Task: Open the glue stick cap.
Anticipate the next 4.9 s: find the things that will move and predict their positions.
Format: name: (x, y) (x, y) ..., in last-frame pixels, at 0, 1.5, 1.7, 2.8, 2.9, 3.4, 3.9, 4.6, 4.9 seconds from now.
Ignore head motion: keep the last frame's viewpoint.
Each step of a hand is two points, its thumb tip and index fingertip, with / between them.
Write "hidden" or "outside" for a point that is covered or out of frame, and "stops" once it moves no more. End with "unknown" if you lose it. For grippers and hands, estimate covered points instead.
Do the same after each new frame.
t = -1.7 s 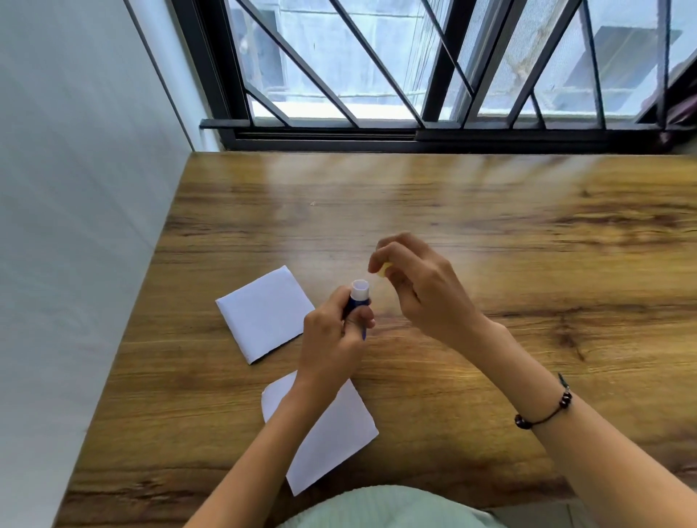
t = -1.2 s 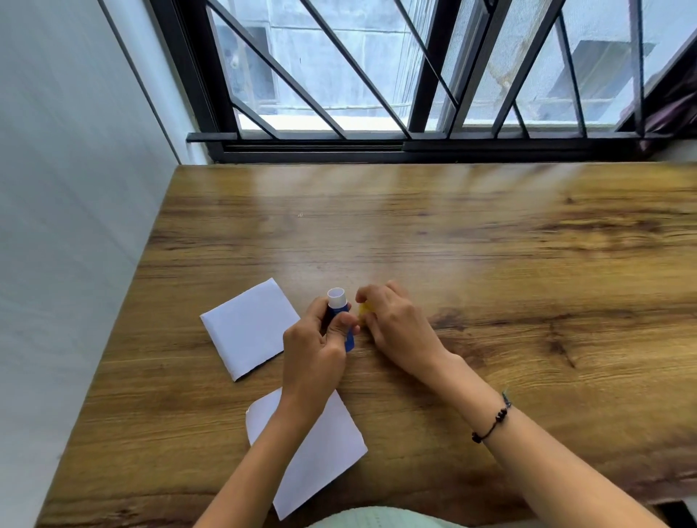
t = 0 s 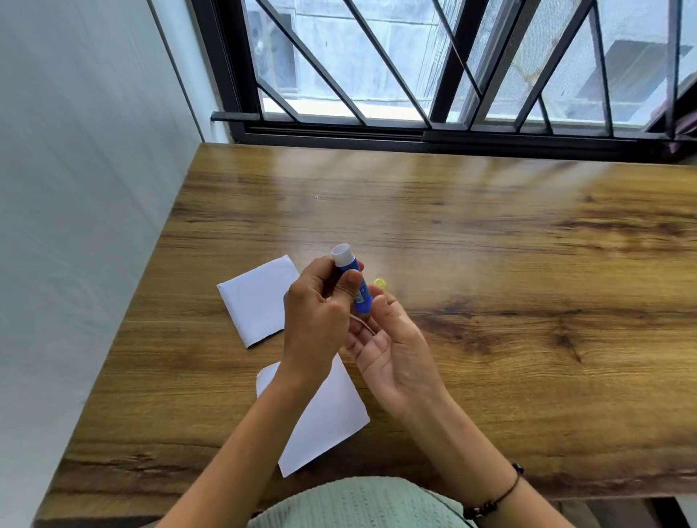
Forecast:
blue glue stick: (354, 279) (370, 293) (358, 292) (371, 297) (371, 297) (372, 301) (370, 299) (369, 300) (365, 295)
left hand: (354, 268)/(360, 258) (372, 292)/(372, 283) (360, 288)/(360, 278) (369, 294)/(371, 282) (371, 296)/(373, 284) (370, 300)/(375, 286) (368, 299)/(373, 284) (368, 297)/(373, 287) (362, 297)/(370, 282)
right hand: (372, 296)/(357, 288) (379, 305)/(349, 302) (364, 310)/(345, 297) (370, 315)/(355, 294) (374, 314)/(353, 298) (371, 315)/(350, 295) (373, 314)/(352, 295) (381, 304)/(345, 307) (370, 309)/(346, 292)

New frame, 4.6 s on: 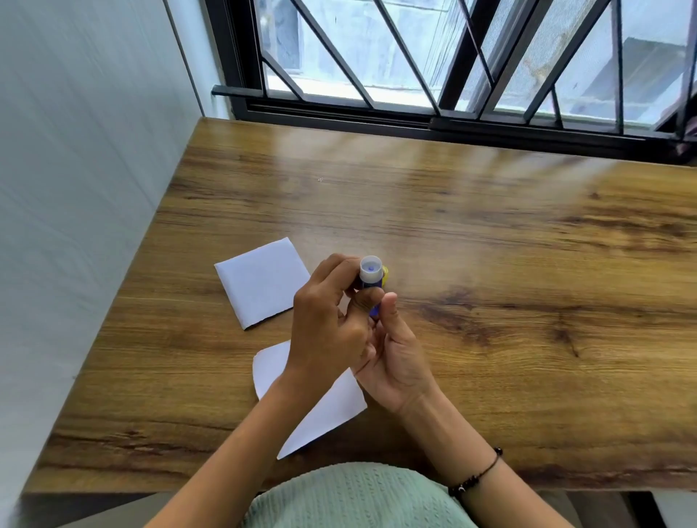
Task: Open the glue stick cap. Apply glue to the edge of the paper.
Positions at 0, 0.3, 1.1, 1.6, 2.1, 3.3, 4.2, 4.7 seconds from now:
blue glue stick: (372, 286) (369, 281) (361, 279) (362, 278) (355, 275) (349, 276) (342, 212) (304, 200)
white paper square: (262, 282) (262, 282) (262, 282) (262, 282) (262, 282) (262, 282) (269, 275) (280, 271)
left hand: (372, 284)/(377, 273) (366, 283)/(374, 268) (359, 278)/(365, 263) (363, 276)/(366, 262) (356, 274)/(362, 259) (349, 275)/(357, 263) (292, 284)/(288, 247) (306, 279)/(291, 236)
right hand: (384, 291)/(347, 293) (372, 296)/(348, 278) (373, 290)/(336, 288) (373, 289)/(338, 284) (369, 286)/(333, 284) (355, 293)/(334, 276) (352, 202)/(348, 205) (305, 209)/(304, 184)

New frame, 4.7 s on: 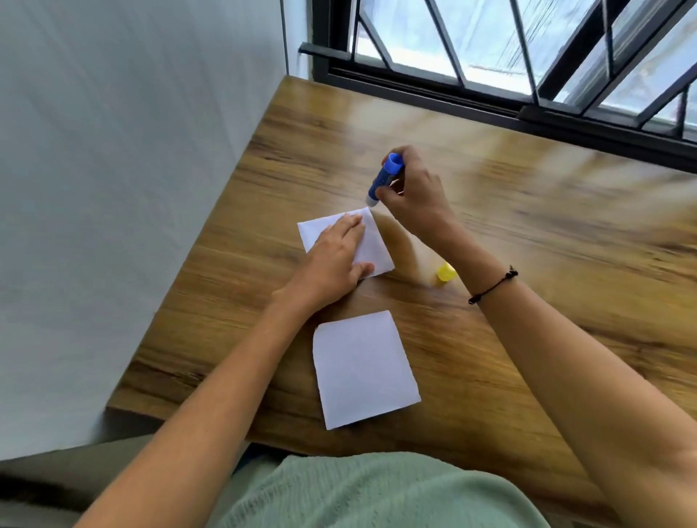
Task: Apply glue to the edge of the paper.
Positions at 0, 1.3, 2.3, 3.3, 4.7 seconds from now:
blue glue stick: (384, 179) (391, 220) (404, 199) (394, 209) (403, 190)
white paper square: (347, 247) (347, 240) (356, 250) (357, 244) (367, 254)
left hand: (371, 260)/(362, 213) (372, 252)/(359, 207) (357, 244)/(358, 226) (361, 244)/(359, 234) (376, 233)/(368, 219)
right hand: (384, 188)/(387, 162) (388, 230)/(387, 201) (397, 209)/(407, 181) (388, 220)/(394, 191) (396, 202)/(406, 173)

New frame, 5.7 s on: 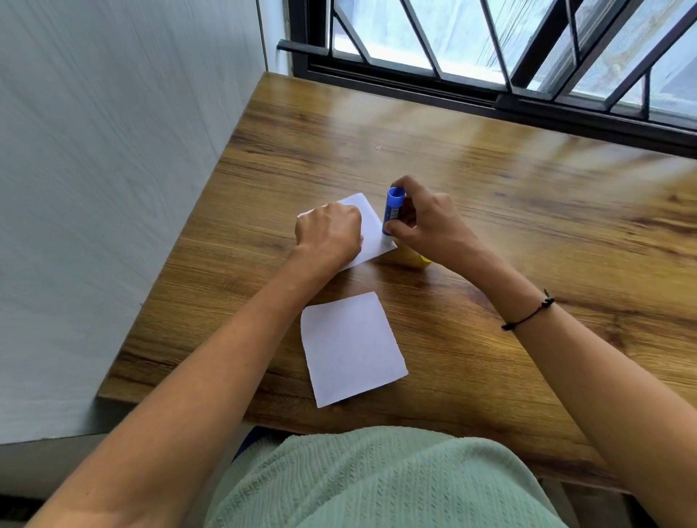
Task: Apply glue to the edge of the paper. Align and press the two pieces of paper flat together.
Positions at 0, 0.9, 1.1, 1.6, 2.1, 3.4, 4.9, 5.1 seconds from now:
blue glue stick: (393, 210) (396, 192) (387, 186) (377, 192) (391, 222) (437, 191) (438, 206) (438, 206)
white paper square: (350, 233) (357, 255) (356, 255) (356, 255) (357, 253) (356, 247) (354, 258) (354, 263)
left hand: (357, 226)/(346, 215) (374, 222)/(345, 219) (372, 235)/(351, 221) (366, 246)/(353, 233) (363, 243)/(349, 230) (358, 240)/(350, 240) (365, 237)/(334, 230) (362, 240)/(332, 234)
right hand: (390, 223)/(391, 192) (387, 200)/(397, 171) (379, 196)/(390, 168) (373, 201)/(379, 171) (389, 231)/(388, 203) (428, 210)/(428, 188) (369, 328)/(384, 287) (379, 330)/(390, 302)

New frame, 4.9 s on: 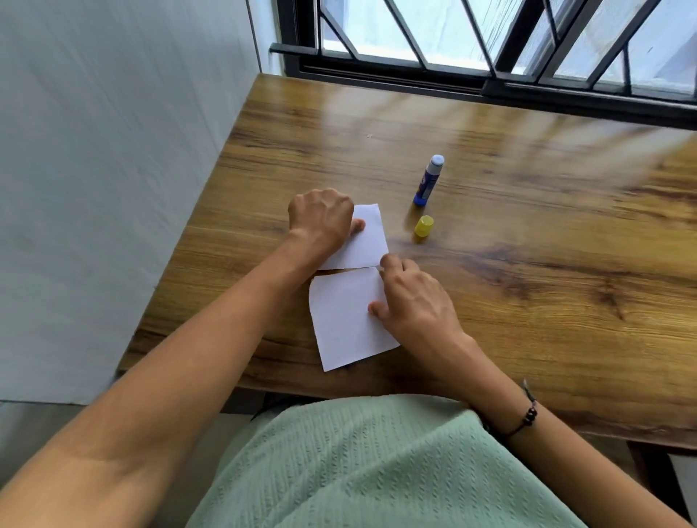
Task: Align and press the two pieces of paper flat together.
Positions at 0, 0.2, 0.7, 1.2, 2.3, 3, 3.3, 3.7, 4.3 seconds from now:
white paper square: (352, 237) (352, 241) (353, 242) (351, 267) (349, 294) stops
white paper square: (355, 317) (353, 317) (353, 315) (417, 242) (351, 259) stops
left hand: (361, 217)/(331, 213) (358, 221)/(330, 217) (357, 222)/(329, 218) (358, 244)/(329, 238) (307, 244)/(311, 231) (318, 261)/(315, 225) (317, 261)/(314, 226) (315, 260)/(312, 227) (314, 264)/(313, 232)
right hand: (368, 299)/(381, 260) (378, 300)/(387, 274) (366, 306)/(387, 293) (462, 236)/(454, 249) (379, 260)/(376, 233) (376, 271)/(351, 230) stops

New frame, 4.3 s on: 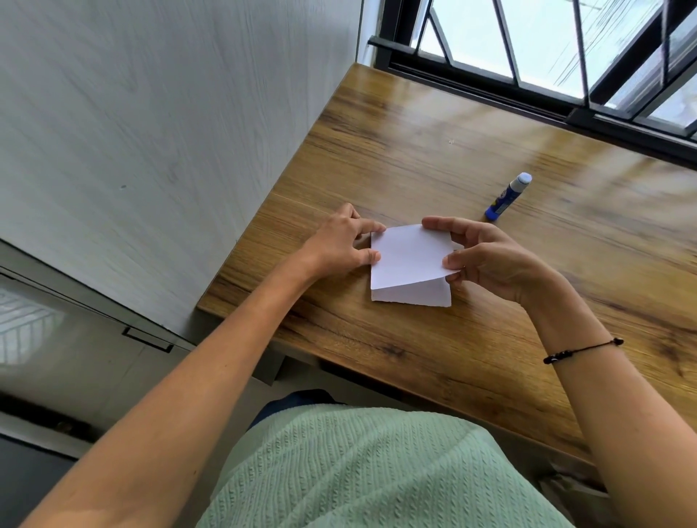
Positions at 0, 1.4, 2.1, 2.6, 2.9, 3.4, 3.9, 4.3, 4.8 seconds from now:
white paper square: (412, 288) (407, 271) (410, 268) (412, 271) (417, 275) (415, 279) (443, 257) (451, 231) (466, 207)
white paper square: (414, 256) (407, 268) (408, 267) (410, 268) (414, 271) (410, 278) (434, 256) (439, 232) (454, 208)
left hand: (383, 252)/(386, 222) (384, 285)/(385, 221) (389, 290)/(382, 231) (397, 294)/(381, 231) (416, 259)/(390, 229) (443, 231)/(428, 227) (469, 217)/(467, 218) (475, 171)/(461, 182) (426, 149)/(424, 168)
right hand: (440, 267)/(420, 228) (432, 293)/(438, 245) (383, 262)/(404, 226) (392, 275)/(397, 235) (433, 280)/(465, 250) (432, 282)/(463, 248) (459, 217)/(460, 231) (468, 188)/(464, 206) (501, 175)/(501, 185)

